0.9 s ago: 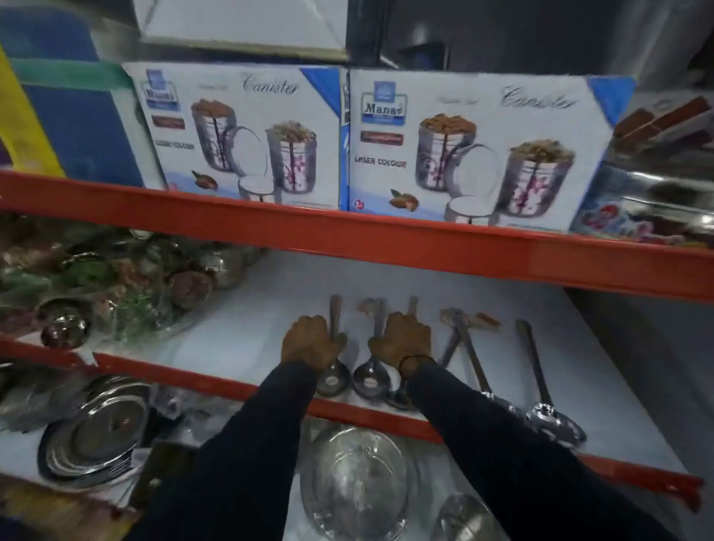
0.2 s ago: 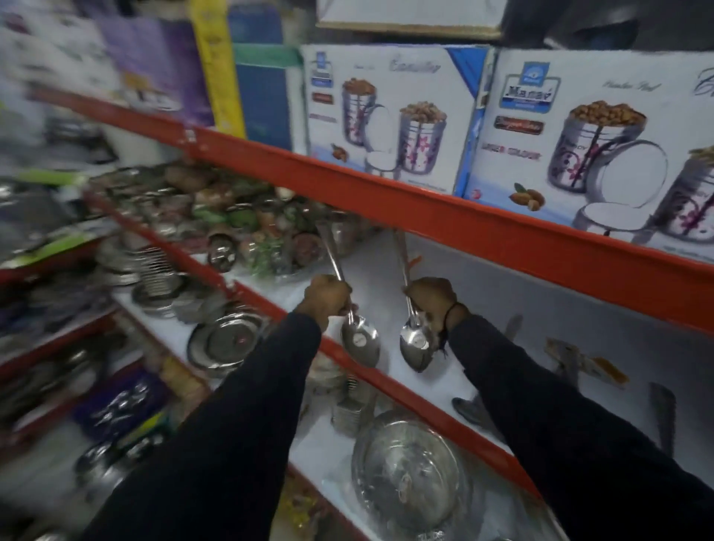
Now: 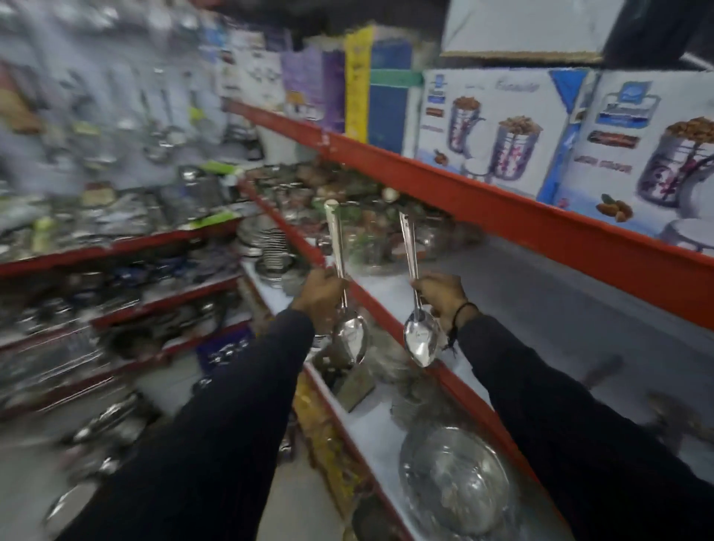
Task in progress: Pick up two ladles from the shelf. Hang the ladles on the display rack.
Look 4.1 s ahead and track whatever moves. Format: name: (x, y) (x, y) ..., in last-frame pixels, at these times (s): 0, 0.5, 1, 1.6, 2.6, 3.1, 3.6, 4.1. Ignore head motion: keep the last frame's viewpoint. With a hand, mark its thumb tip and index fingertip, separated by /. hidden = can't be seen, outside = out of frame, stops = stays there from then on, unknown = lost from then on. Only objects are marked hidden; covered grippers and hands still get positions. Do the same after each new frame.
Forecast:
steel oval serving ladle: (343, 290) outside hidden hidden hidden hidden hidden hidden
steel oval serving ladle: (416, 293) outside hidden hidden hidden hidden hidden hidden
left hand: (346, 289)/(351, 290) outside unknown
right hand: (406, 285)/(409, 288) outside unknown

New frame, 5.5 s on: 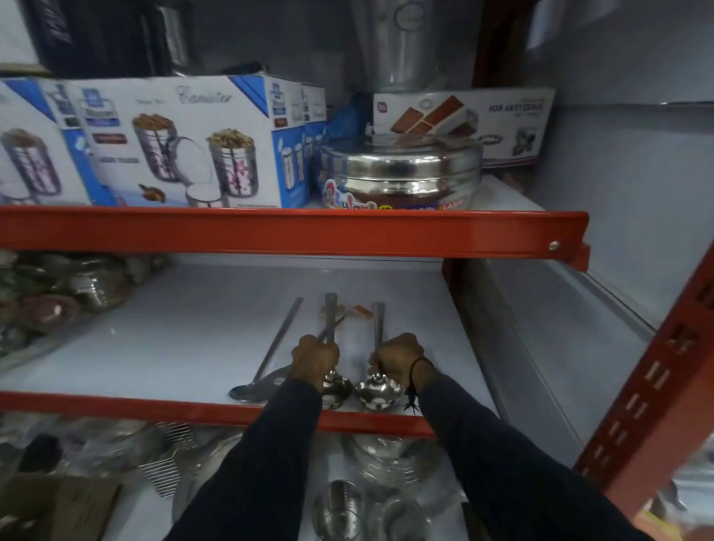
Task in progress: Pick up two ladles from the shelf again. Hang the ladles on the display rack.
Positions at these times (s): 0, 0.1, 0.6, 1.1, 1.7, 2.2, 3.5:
steel round-bowl ladle: (330, 352) (317, 344) (2, 400) hidden hidden hidden hidden
steel round-bowl ladle: (378, 357) (368, 348) (124, 387) hidden hidden hidden hidden
left hand: (333, 354)/(324, 352) (321, 352)/(315, 352) (22, 412)/(17, 413) unknown
right hand: (369, 364)/(374, 363) (361, 356)/(363, 356) (121, 399)/(117, 389) unknown

